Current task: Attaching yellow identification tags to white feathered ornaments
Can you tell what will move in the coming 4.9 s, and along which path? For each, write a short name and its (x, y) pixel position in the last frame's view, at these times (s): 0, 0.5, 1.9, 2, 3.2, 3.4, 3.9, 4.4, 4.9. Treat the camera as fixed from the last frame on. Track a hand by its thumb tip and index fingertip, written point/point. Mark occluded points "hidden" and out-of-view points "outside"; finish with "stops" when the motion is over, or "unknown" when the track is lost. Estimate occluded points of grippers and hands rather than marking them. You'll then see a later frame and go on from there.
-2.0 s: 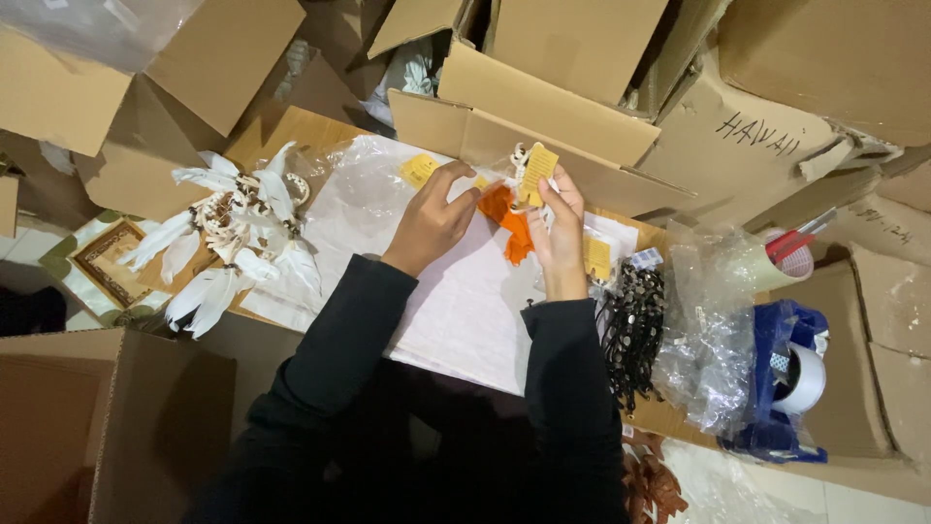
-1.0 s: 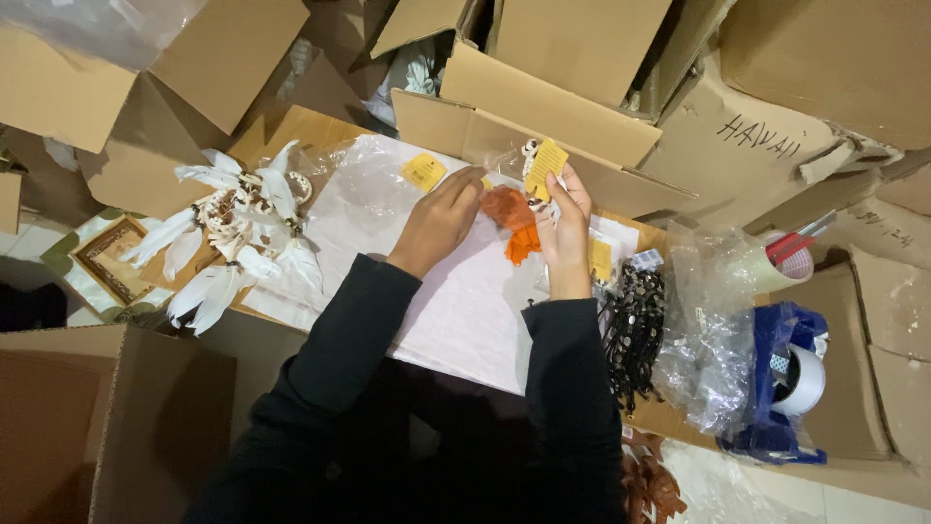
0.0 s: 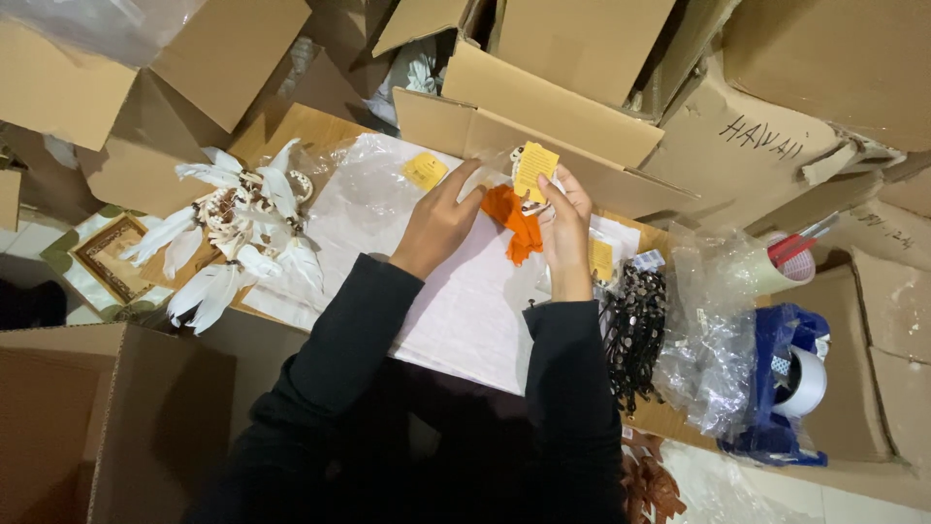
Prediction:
white feathered ornament with yellow tag: (532, 173) (523, 179) (511, 184) (511, 181) (512, 196) (513, 196) (507, 196) (504, 192) (502, 188)
small clear plastic bag: (495, 172) (489, 171) (497, 178) (497, 175) (483, 189) (488, 189) hidden hidden hidden
left hand: (481, 188)/(480, 188) (480, 185)/(478, 187) (509, 217)/(499, 225) (509, 222)/(498, 225) (470, 191)/(479, 189) (472, 193)/(482, 192) (473, 198)/(485, 195) (478, 204)/(491, 207) (488, 208)/(499, 213)
right hand: (543, 177)/(547, 160) (529, 180)/(536, 162) (517, 187)/(532, 172) (515, 186)/(531, 171) (517, 190)/(527, 179) (520, 192)/(527, 182) (513, 193)/(520, 183) (508, 192)/(522, 184) (499, 192)/(518, 182)

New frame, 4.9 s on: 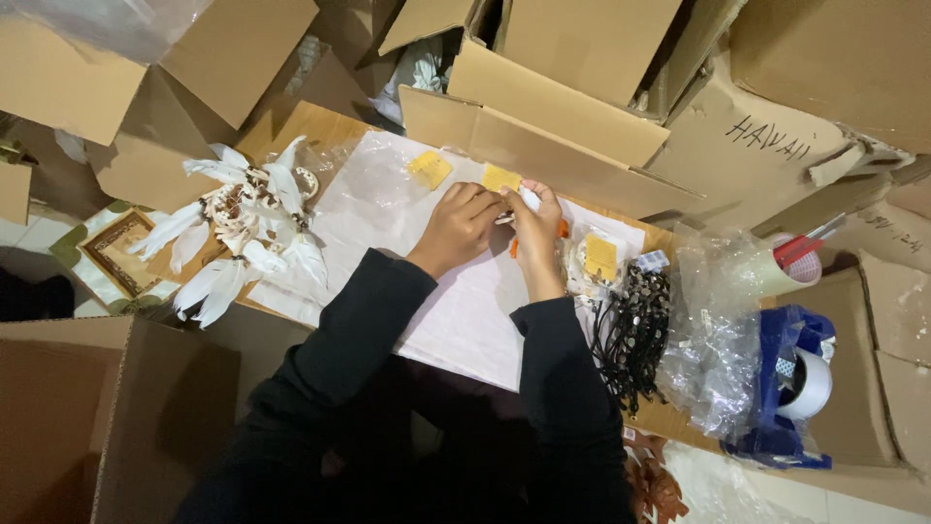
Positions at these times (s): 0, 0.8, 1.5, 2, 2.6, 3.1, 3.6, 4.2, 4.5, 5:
white feathered ornament with yellow tag: (506, 188) (497, 187) (503, 187) (511, 179) (501, 180) (500, 170) (502, 168) (505, 165) (498, 168) (487, 169)
small clear plastic bag: hidden (453, 162) (456, 166) (474, 149) (480, 143) (480, 139) (483, 139) (489, 148) (483, 152) (480, 161)
left hand: (492, 207)/(503, 212) (437, 156)/(429, 128) (452, 170)/(436, 127) (488, 199)/(429, 129) (480, 185)/(468, 149) (485, 183)/(485, 168) (490, 186)/(492, 176) (490, 193)/(495, 189) (462, 171)/(462, 167) (472, 176)/(446, 132)
right hand: (503, 191)/(521, 181) (500, 186)/(519, 170) (508, 185)/(528, 178) (521, 178)/(538, 177) (508, 183)/(526, 179) (513, 180)/(522, 178) (517, 179)/(525, 173) (510, 184)/(519, 173) (504, 185)/(518, 174) (494, 184)/(507, 181)

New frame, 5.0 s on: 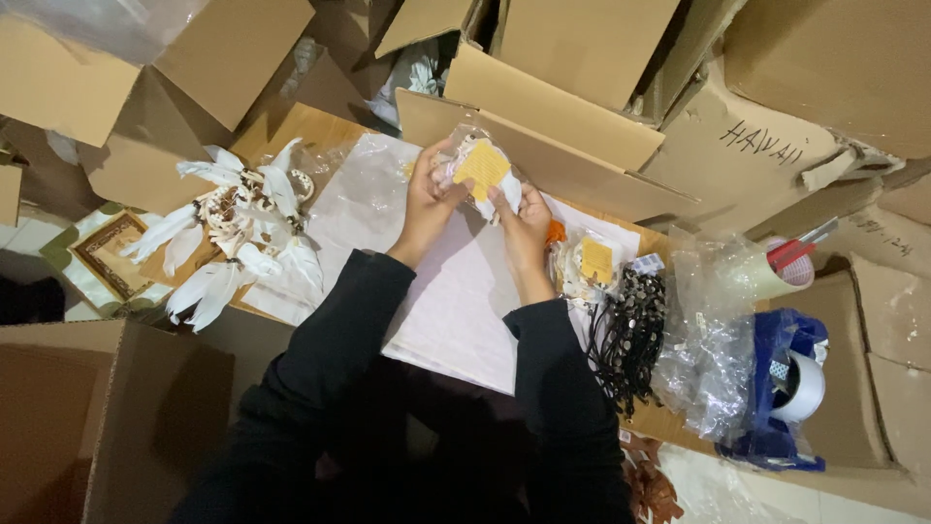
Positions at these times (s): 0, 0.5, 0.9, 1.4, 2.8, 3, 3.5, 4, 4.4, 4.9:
small clear plastic bag: (477, 163) (475, 164) (476, 166) (475, 168) (483, 178) (485, 177) (487, 173) (489, 176) (481, 182) (483, 181)
left hand: (469, 178)/(444, 135) (474, 184)/(442, 137) (484, 191)/(453, 144) (469, 177)/(441, 147) (455, 162)/(461, 161) (457, 164)/(464, 156) (465, 170)/(462, 154) (469, 170)/(462, 166) (476, 183)/(474, 165) (472, 178)/(475, 158)
right hand: (491, 186)/(504, 184) (499, 184)/(514, 176) (501, 186)/(506, 180) (517, 189)/(513, 179) (498, 197)/(510, 195) (492, 199)/(499, 198) (496, 193)/(521, 178) (512, 190)/(524, 177) (505, 199)/(510, 182) (505, 202)/(510, 179)

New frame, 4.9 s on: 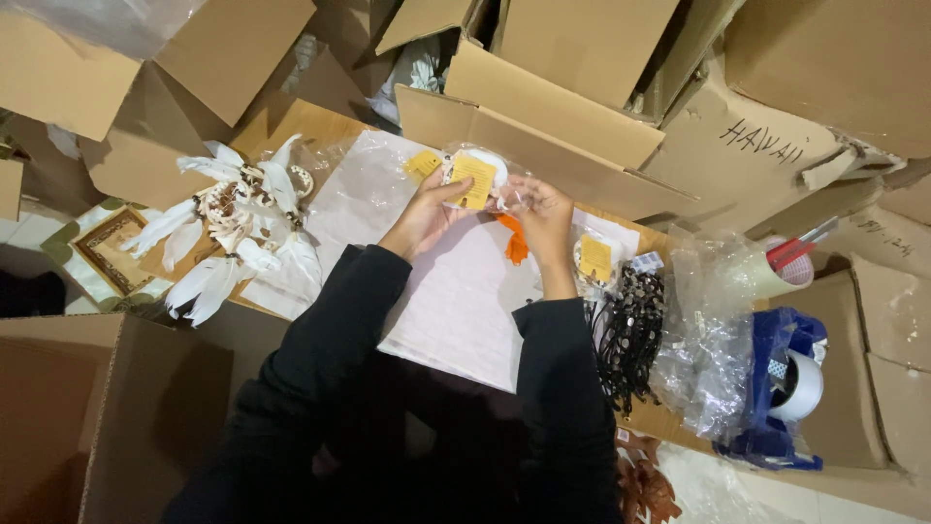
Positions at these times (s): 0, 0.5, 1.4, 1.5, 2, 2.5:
white feathered ornament with yellow tag: (473, 179) (469, 182) (476, 225) (473, 228) (466, 227) (466, 222)
small clear plastic bag: (483, 180) (479, 184) (485, 224) (482, 225) (476, 227) (476, 220)
left hand: (472, 177)/(475, 157) (486, 191)/(473, 172) (485, 219)/(485, 192) (485, 222)/(485, 202) (495, 218)/(490, 202) (490, 205)/(479, 199)
right hand: (505, 201)/(510, 178) (496, 203)/(498, 183) (502, 218)/(507, 200) (505, 225)/(503, 206) (493, 237)/(494, 218) (505, 216)/(504, 201)

